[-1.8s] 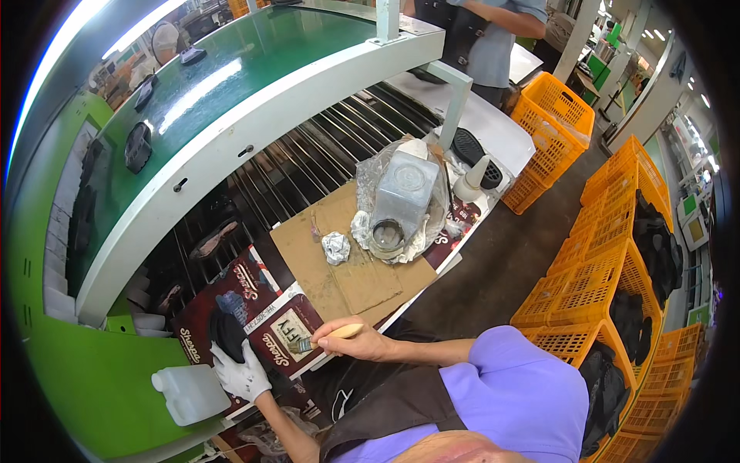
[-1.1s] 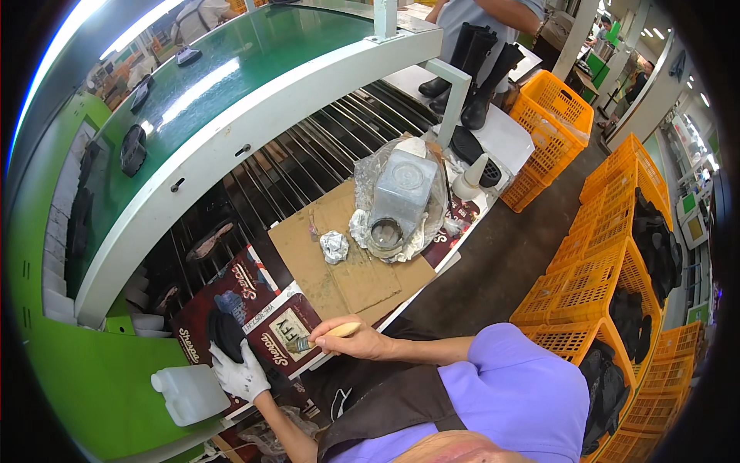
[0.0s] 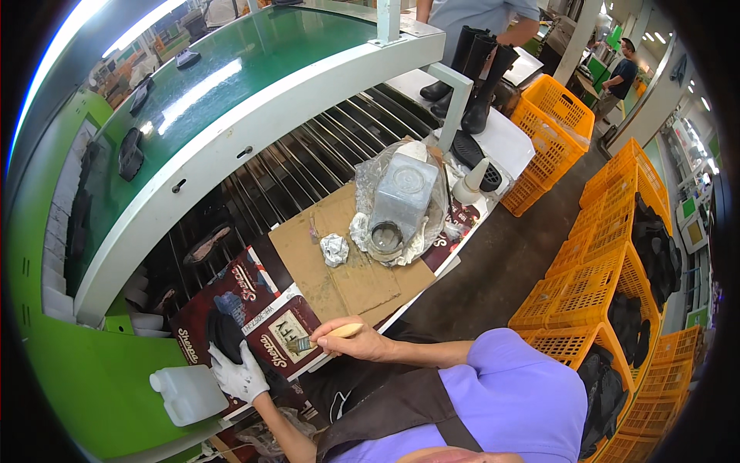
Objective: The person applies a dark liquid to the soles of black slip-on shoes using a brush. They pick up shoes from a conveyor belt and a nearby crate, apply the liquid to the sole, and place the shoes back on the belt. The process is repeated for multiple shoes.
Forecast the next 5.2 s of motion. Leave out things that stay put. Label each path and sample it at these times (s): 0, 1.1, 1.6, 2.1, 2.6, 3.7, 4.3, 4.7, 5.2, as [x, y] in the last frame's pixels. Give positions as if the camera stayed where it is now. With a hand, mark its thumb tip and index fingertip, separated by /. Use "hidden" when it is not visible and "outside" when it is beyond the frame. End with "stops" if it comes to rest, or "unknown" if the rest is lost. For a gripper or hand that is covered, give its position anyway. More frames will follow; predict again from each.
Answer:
wooden-handled brush: [325, 337] [325, 339] [351, 314] [397, 279] [525, 174] [499, 153] [523, 171] [364, 272] [361, 315]
black rubber shoe sole: [474, 159] [474, 159] [474, 159] [474, 159] [474, 159] [476, 153] [489, 158] [303, 277] [295, 311]
black rubber shoe sole: hidden hidden hidden hidden hidden hidden [490, 164] [265, 287] [253, 319]
left hand: [240, 345]/[208, 345] [241, 344]/[209, 346] [242, 344]/[209, 345] [242, 343]/[209, 344] [241, 342]/[209, 342] [242, 344]/[209, 345] [263, 333]/[227, 324] [310, 307]/[343, 271] [277, 334]/[308, 299]
right hand: [321, 341]/[312, 342] [321, 345]/[313, 344] [347, 318]/[339, 311] [393, 285]/[386, 277] [510, 167]/[516, 165] [479, 164]/[490, 153] [498, 186]/[513, 170] [351, 323]/[353, 292] [348, 367]/[348, 337]

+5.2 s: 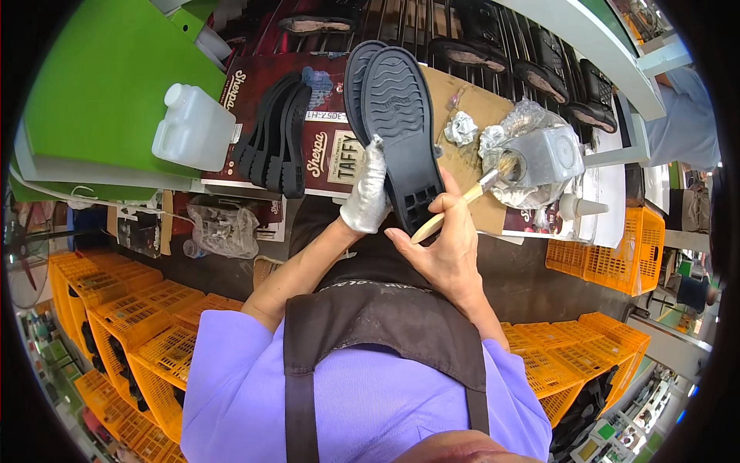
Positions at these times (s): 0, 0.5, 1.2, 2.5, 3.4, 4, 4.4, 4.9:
wooden-handled brush: [465, 199] [468, 203] [506, 204] [633, 31] [608, 8] outside [619, 41] [596, 394]
black rubber shoe sole: [404, 137] [403, 138] [456, 126] outside outside outside [604, 3] [604, 3]
black rubber shoe sole: [360, 104] [359, 108] [379, 124] outside outside outside stops
left hand: [368, 139]/[420, 139] [355, 137]/[408, 131] [346, 126]/[400, 123] outside outside outside outside outside
right hand: [397, 231]/[436, 205] [405, 228]/[444, 209] [451, 217]/[494, 208] [594, 17]/[620, 22] [589, 6]/[596, 4] outside [604, 101]/[624, 110] [590, 388]/[594, 388]

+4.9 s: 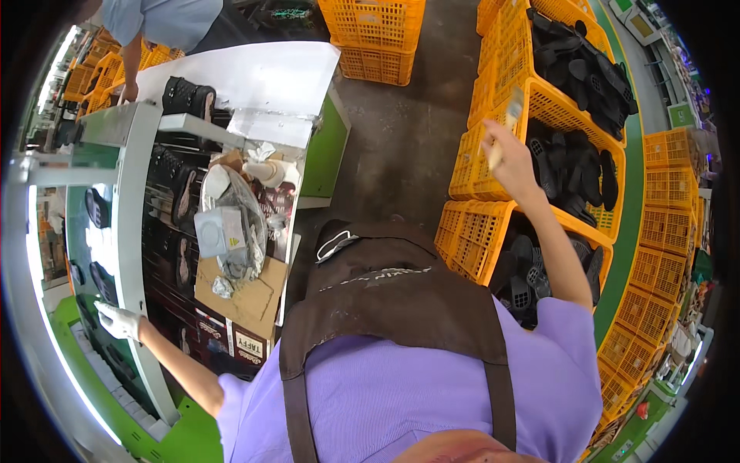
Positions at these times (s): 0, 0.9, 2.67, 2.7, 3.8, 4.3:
wooden-handled brush: [504, 133] [467, 0] outside outside [268, 279] [221, 279]
black rubber shoe sole: hidden hidden outside outside [332, 334] [240, 349]
left hand: [98, 301]/[102, 304] [405, 27]/[399, 29] outside outside [347, 344]/[327, 323] [248, 368]/[235, 342]
right hand: [486, 147]/[489, 140] [461, 11]/[459, 5] outside outside [285, 287]/[285, 281] [216, 285]/[230, 277]

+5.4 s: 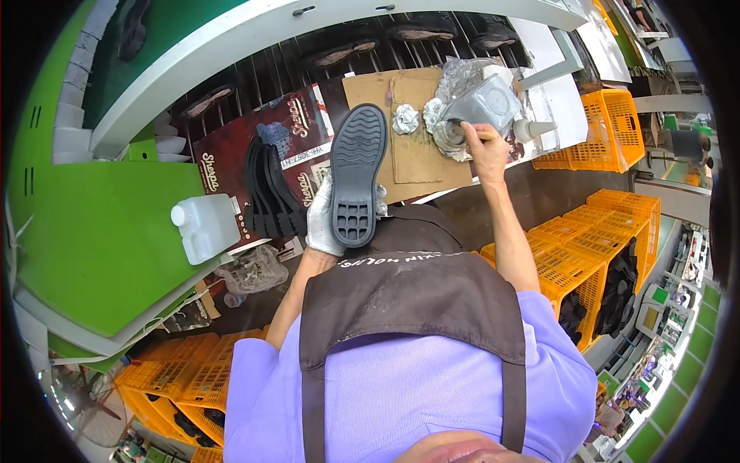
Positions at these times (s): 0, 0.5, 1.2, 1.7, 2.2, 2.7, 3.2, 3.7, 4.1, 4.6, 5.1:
wooden-handled brush: [472, 132] [483, 149] [482, 155] [535, 160] [536, 191] [518, 192] [505, 206] [503, 217] [506, 217] [523, 188] [546, 136]
black rubber shoe sole: [357, 174] [380, 171] [399, 150] [398, 146] [436, 162] [431, 165] [444, 170] [446, 169] [451, 171] [465, 172] [489, 171]
left hand: [327, 174]/[366, 169] [349, 167]/[389, 169] [378, 154]/[407, 147] [454, 167]/[415, 109] [488, 176]/[486, 126] [475, 184]/[475, 143] [478, 182]/[473, 143] [470, 202]/[472, 178] [470, 211]/[473, 198] [483, 224]/[500, 205] [491, 210]/[491, 178]
right hand: [464, 125]/[468, 131] [473, 140]/[472, 146] [479, 162]/[475, 153] [537, 160]/[533, 148] [524, 194]/[539, 186] [504, 192]/[519, 182] [491, 208]/[503, 196] [489, 222]/[500, 208] [489, 224]/[502, 209] [509, 193]/[519, 180] [535, 137]/[536, 127]

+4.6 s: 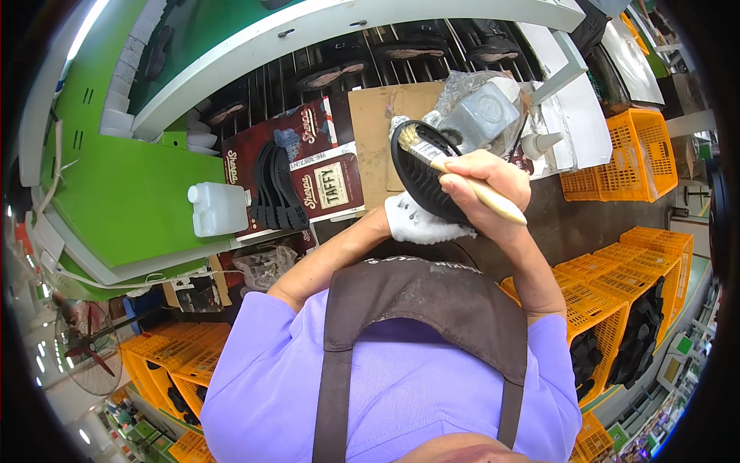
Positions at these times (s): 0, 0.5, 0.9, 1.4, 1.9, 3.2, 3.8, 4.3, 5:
wooden-handled brush: [459, 174] [504, 125] [503, 129] [481, 149] [464, 168] [445, 207] [443, 204] [506, 175] [488, 171]
black rubber shoe sole: [435, 174] [453, 170] [435, 168] [425, 168] [419, 159] [426, 183] [421, 200] [416, 185] [415, 189]
left hand: [454, 230]/[474, 210] [448, 208]/[460, 179] [411, 162]/[446, 174] [395, 148]/[430, 158] [379, 122]/[429, 133] [430, 196]/[444, 167] [426, 206]/[444, 187] [403, 151]/[432, 173] [395, 132]/[436, 169]
right hand: [442, 179]/[451, 165] [490, 126]/[491, 116] [488, 130]/[490, 118] [467, 152]/[468, 142] [448, 175]/[453, 162] [439, 228]/[440, 209] [457, 222]/[441, 215] [507, 189]/[499, 184] [487, 187]/[478, 178]

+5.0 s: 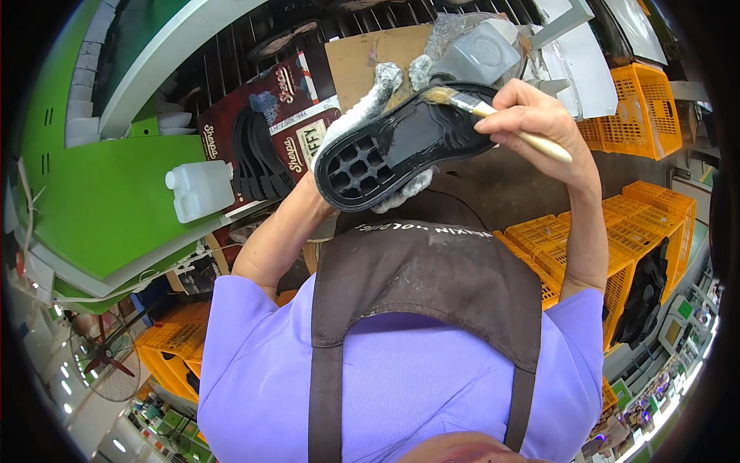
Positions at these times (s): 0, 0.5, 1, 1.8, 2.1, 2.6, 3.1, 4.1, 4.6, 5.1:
wooden-handled brush: [495, 122] [473, 156] [506, 115] [454, 141] [472, 99] [470, 108] [455, 136] [488, 92] [480, 130] [526, 122]
black rubber shoe sole: [407, 145] [411, 141] [415, 141] [402, 117] [402, 124] [398, 130] [392, 114] [410, 123] [392, 98] [329, 128]
left hand: [377, 79]/[431, 119] [380, 79]/[430, 116] [382, 91]/[433, 110] [367, 92]/[412, 99] [370, 100]/[419, 115] [359, 99]/[411, 114] [356, 90]/[407, 111] [408, 137]/[409, 104] [396, 117]/[385, 73] [417, 148]/[401, 86]
right hand: [494, 140]/[483, 129] [471, 182]/[460, 172] [501, 117]/[494, 105] [446, 153]/[439, 137] [465, 107]/[454, 96] [466, 114]/[456, 102] [444, 140]/[434, 133] [465, 84]/[462, 88] [456, 124]/[453, 133] [524, 107]/[506, 110]

